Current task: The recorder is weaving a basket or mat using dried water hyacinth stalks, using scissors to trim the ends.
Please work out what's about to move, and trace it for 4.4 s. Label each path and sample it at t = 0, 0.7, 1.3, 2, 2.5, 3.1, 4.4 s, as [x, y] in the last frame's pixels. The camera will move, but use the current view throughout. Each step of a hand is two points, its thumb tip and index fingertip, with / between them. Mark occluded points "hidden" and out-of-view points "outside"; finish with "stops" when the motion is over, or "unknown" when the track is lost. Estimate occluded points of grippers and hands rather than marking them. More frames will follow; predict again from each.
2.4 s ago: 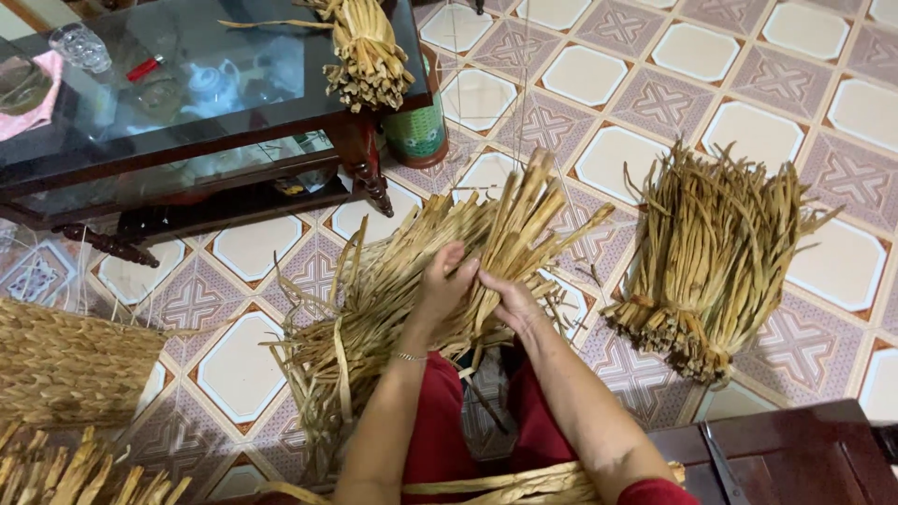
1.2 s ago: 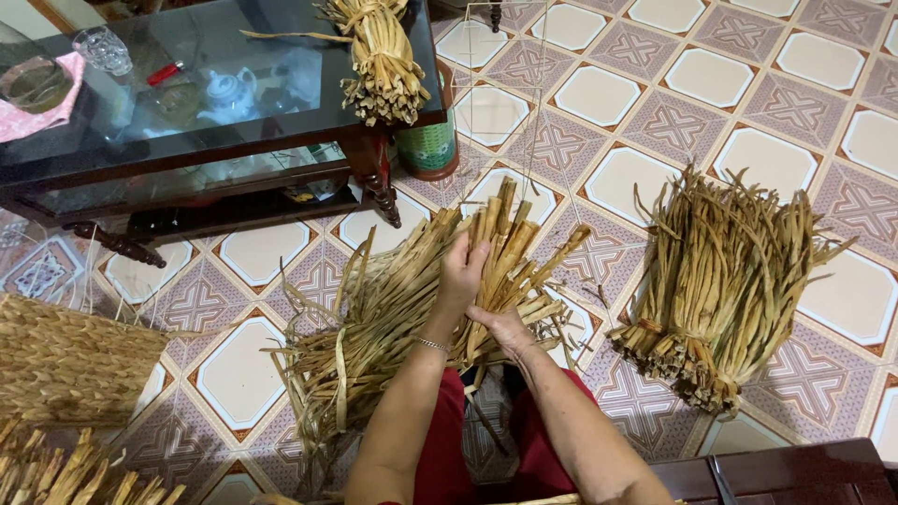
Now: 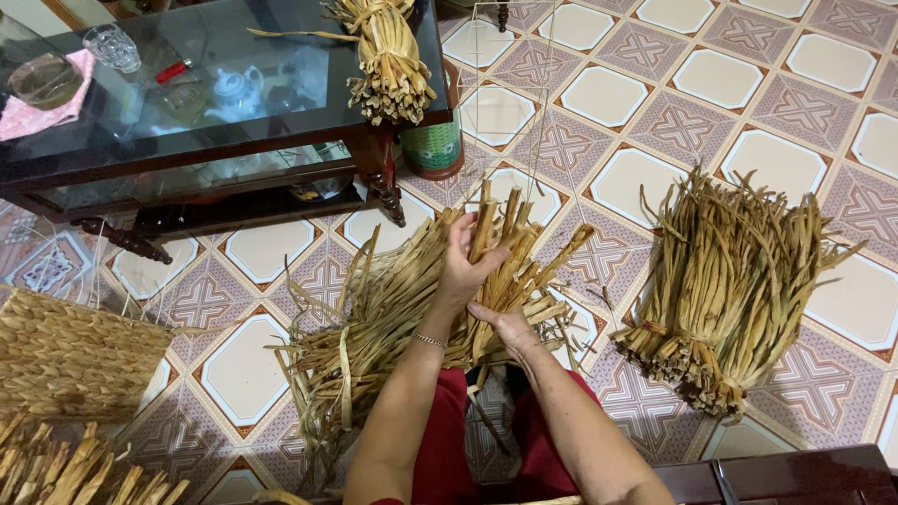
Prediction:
loose bunch of dried hyacinth stalks: [501, 276] [493, 276] [495, 277] [483, 282] [481, 280] [482, 281] [500, 293]
left hand: [504, 247]/[478, 219] [469, 233]/[480, 227] [498, 248]/[491, 237] [478, 248]/[468, 243] [476, 247]/[478, 250] [493, 255]/[484, 250] [506, 299]/[499, 293]
right hand: [470, 306]/[476, 293] [474, 305]/[476, 298] [465, 316]/[475, 292] [484, 294]/[482, 285] [483, 288]/[482, 284] [476, 302]/[487, 287] [473, 311]/[480, 286]

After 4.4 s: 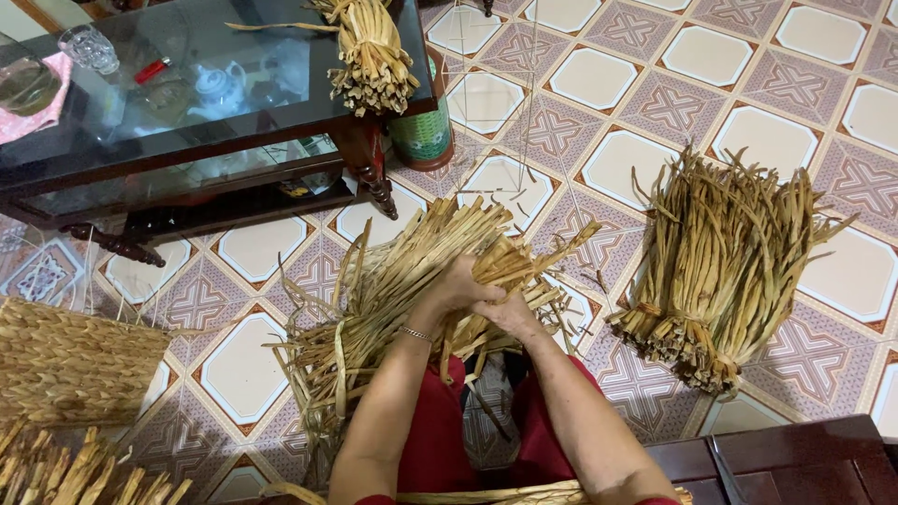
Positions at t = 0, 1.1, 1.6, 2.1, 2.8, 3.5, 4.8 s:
loose bunch of dried hyacinth stalks: [494, 285] [485, 281] [484, 277] [462, 257] [488, 301] stops
left hand: [500, 291]/[492, 284] [486, 276]/[475, 270] [499, 281]/[484, 273] [472, 257]/[465, 242] [468, 275]/[462, 258] [414, 271]/[384, 253] [463, 294]/[453, 268]
right hand: [469, 304]/[474, 279] [463, 317]/[466, 288] [460, 349]/[456, 319] [476, 303]/[479, 248] [527, 258]/[516, 269] [513, 246]/[507, 258] [490, 269]/[487, 268]

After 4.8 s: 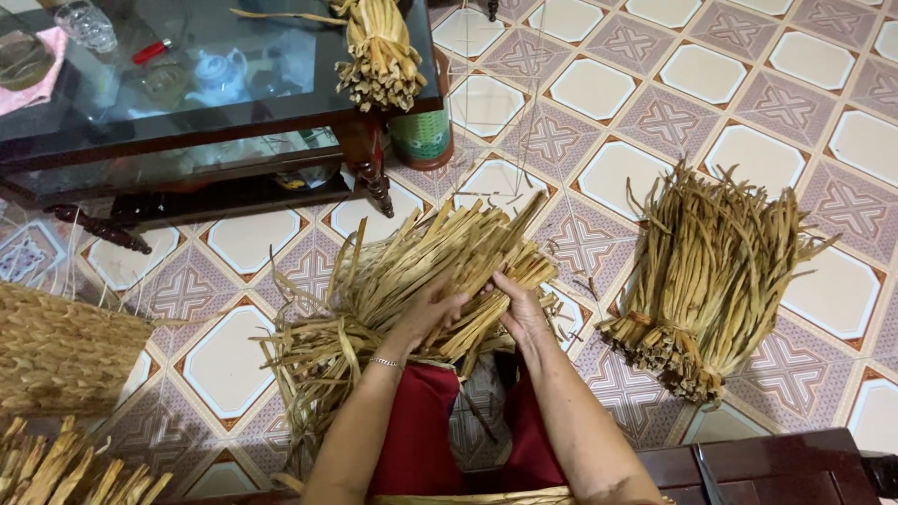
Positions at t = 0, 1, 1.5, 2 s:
long dried hyacinth stalk: [488, 250] [483, 265] [472, 278] hidden
left hand: [467, 298]/[456, 271] [463, 317]/[450, 294] [463, 317]/[457, 294] [469, 292]/[468, 285]
right hand: [495, 274]/[492, 272] [520, 261]/[515, 253] [519, 258]/[515, 253] [499, 269]/[498, 260]

